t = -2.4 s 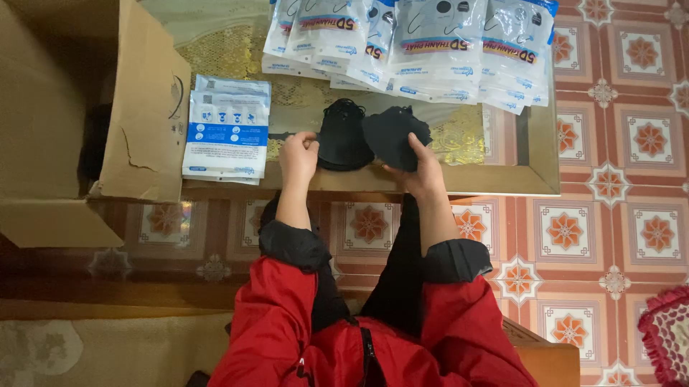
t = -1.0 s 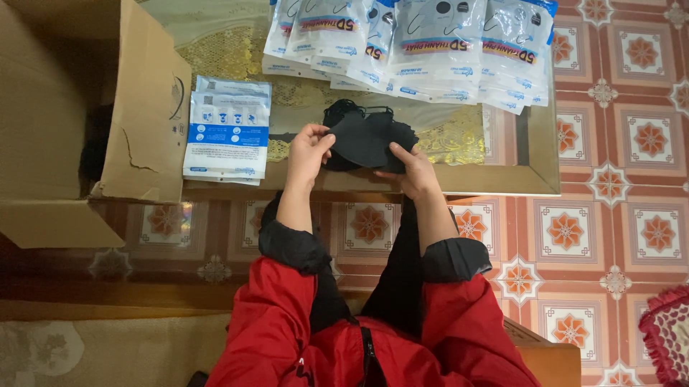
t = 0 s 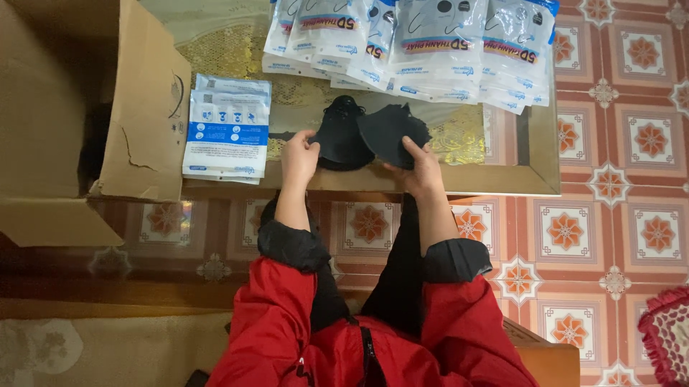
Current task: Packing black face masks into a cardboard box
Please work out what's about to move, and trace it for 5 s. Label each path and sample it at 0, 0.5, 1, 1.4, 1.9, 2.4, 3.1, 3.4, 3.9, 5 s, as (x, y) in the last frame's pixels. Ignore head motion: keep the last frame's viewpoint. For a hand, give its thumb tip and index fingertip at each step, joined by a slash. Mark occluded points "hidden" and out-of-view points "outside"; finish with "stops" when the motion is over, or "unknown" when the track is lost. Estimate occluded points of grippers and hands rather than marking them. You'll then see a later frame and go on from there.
bunch of black face masks: (392, 134) (377, 144) (372, 152) (385, 141) (378, 142) (386, 142) (400, 131) (391, 134) (380, 139) (378, 142)
left hand: (316, 145)/(315, 136) (343, 174)/(323, 121) (337, 170)/(322, 121) (335, 164)/(320, 116) (349, 146)/(345, 130) (330, 138)/(329, 131) (320, 144)/(318, 136) (318, 144)/(310, 134) (344, 137)/(341, 125) (336, 140)/(336, 133)
right hand: (405, 137)/(405, 131) (385, 144)/(384, 139) (377, 149)/(376, 148) (398, 138)/(395, 137) (387, 143)/(386, 136) (397, 138)/(396, 138) (418, 133)/(417, 135) (411, 131)/(407, 135) (392, 137)/(390, 138) (390, 141)/(389, 137)

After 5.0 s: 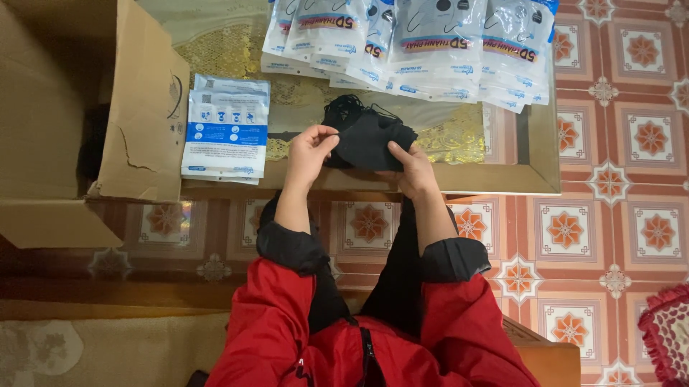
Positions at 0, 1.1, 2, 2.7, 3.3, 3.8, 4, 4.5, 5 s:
bunch of black face masks: (378, 141) (392, 129) (380, 139) (403, 130) (409, 125) (356, 166) (355, 170) (370, 141) (396, 134)
left hand: (335, 139)/(335, 133) (310, 140)/(309, 138) (340, 138)/(338, 133) (313, 140)/(312, 134) (313, 140)/(311, 135) (328, 130)/(343, 126) (337, 119)/(347, 110) (320, 105)/(324, 109) (328, 128)/(329, 115)
right hand: (389, 140)/(388, 136) (407, 136)/(410, 134) (391, 138)/(393, 139) (421, 130)/(420, 133) (420, 133)/(427, 136) (370, 162)/(373, 154) (367, 163)/(369, 156) (384, 141)/(387, 137) (402, 131)/(407, 127)

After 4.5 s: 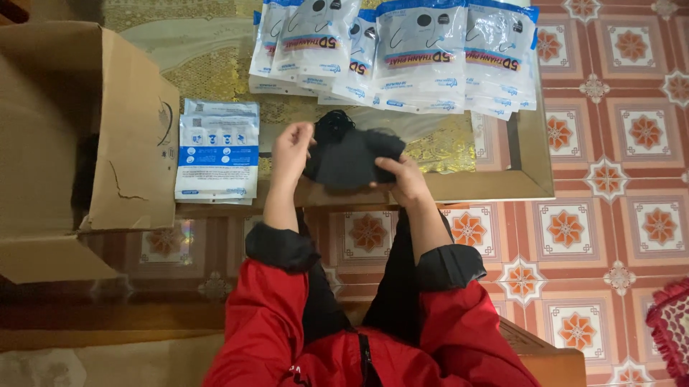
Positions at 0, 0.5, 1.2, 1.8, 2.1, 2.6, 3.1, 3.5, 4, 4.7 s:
bunch of black face masks: (361, 158) (386, 149) (372, 156) (354, 168) (368, 158) (373, 150) (371, 151) (373, 151) (376, 152) (391, 143)
left hand: (309, 126)/(313, 129) (318, 147)/(318, 135) (315, 158)/(314, 142) (324, 187)/(313, 133) (333, 189)/(311, 132) (334, 154)/(340, 137) (341, 157)/(337, 136) (347, 157)/(341, 142) (324, 146)/(326, 139) (311, 156)/(309, 147)
right hand: (374, 158)/(377, 153) (392, 146)/(397, 142) (382, 145)/(379, 144) (363, 154)/(360, 156) (383, 147)/(378, 147) (384, 145)/(381, 143) (384, 145)/(381, 143) (379, 147)/(376, 145) (385, 158)/(398, 145) (413, 139)/(409, 142)

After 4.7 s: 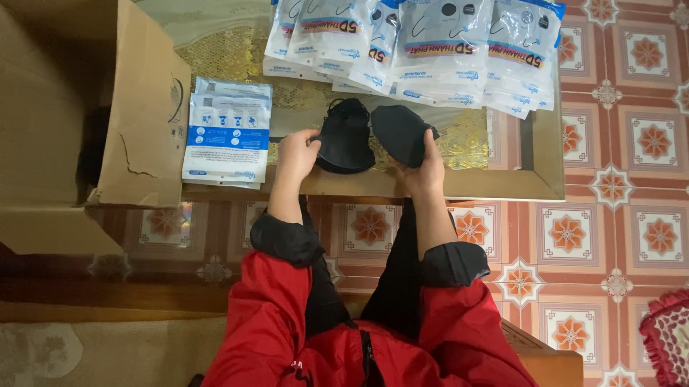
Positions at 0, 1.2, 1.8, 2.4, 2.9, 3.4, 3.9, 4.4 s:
bunch of black face masks: (403, 133) (384, 138) (391, 141) (407, 133) (396, 136) (381, 141) stops
left hand: (320, 142)/(319, 133) (357, 140)/(353, 126) (334, 130)/(335, 123) (313, 144)/(316, 133) (314, 139)/(308, 130) (353, 140)/(355, 120) (355, 143)/(354, 127) (345, 141)/(346, 134)
right hand: (427, 129)/(421, 134) (399, 132)/(395, 128) (404, 132)/(398, 131) (433, 133)/(429, 133) (416, 131)/(411, 129) (399, 134)/(395, 133) stops

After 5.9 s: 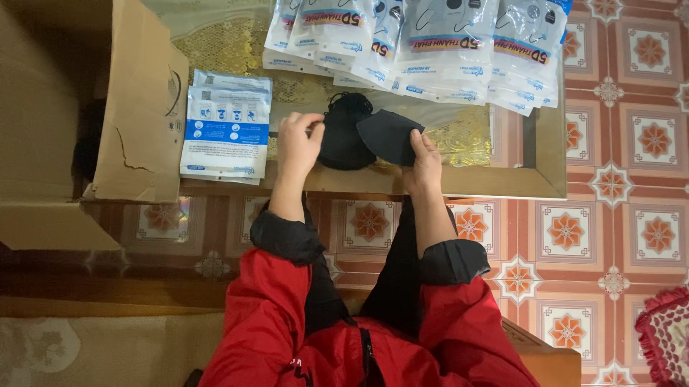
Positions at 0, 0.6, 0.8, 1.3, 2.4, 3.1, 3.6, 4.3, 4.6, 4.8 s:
bunch of black face masks: (390, 137) (385, 137) (384, 138) (411, 135) (364, 143) hidden hidden hidden hidden hidden
stack of black face masks: (344, 134) (344, 134) (344, 134) (344, 134) (344, 134) (345, 137) (361, 127) (364, 137) (353, 149) (356, 148)
left hand: (321, 125)/(322, 120) (355, 138)/(354, 132) (349, 138)/(350, 133) (322, 121)/(321, 112) (348, 138)/(351, 120) (343, 152)/(322, 138) (352, 154)/(339, 133) (363, 157)/(349, 101) (349, 125)/(331, 108) (344, 123)/(346, 112)
right hand: (412, 128)/(410, 132) (406, 131)/(404, 128) (407, 130)/(405, 124) (425, 130)/(428, 121) (387, 137)/(385, 127) (362, 160)/(369, 137) (361, 152)/(377, 142) (380, 157)/(382, 139) (364, 143)/(366, 143) (370, 141)/(371, 144)

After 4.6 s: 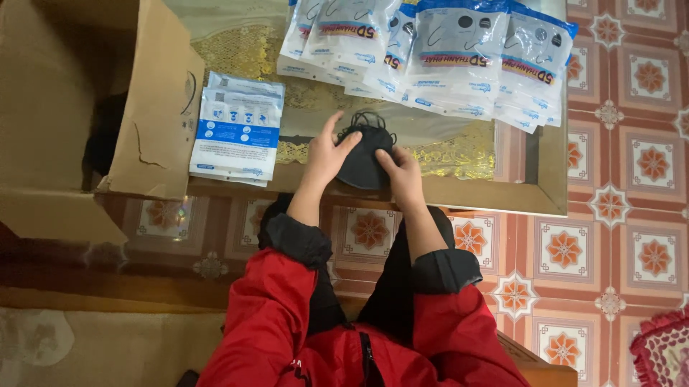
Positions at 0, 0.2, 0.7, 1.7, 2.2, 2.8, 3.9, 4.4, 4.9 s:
stack of black face masks: (365, 155) (367, 155) (345, 179) (315, 161) (320, 163) (325, 170) (362, 170) (373, 172) (379, 176)
blue and white plastic mask pouch: (237, 133) (237, 133) (237, 133) (248, 135) (235, 118) (416, 166) (411, 147) (421, 151) (413, 152)
left hand: (358, 133)/(341, 116) (354, 130)/(356, 120) (376, 188)/(377, 140) (350, 150)/(342, 124) (354, 155)/(351, 132) (353, 161)/(344, 138) (369, 165)/(367, 144) (379, 171)/(372, 141) (378, 150)/(377, 144)
right hand: (372, 150)/(373, 151) (377, 150)/(378, 152) (372, 158)/(374, 157) (271, 175)/(270, 149) (262, 134)/(269, 132) (436, 200)/(441, 194) (395, 160)/(394, 162) (392, 163)/(397, 170) (392, 164)/(398, 150)

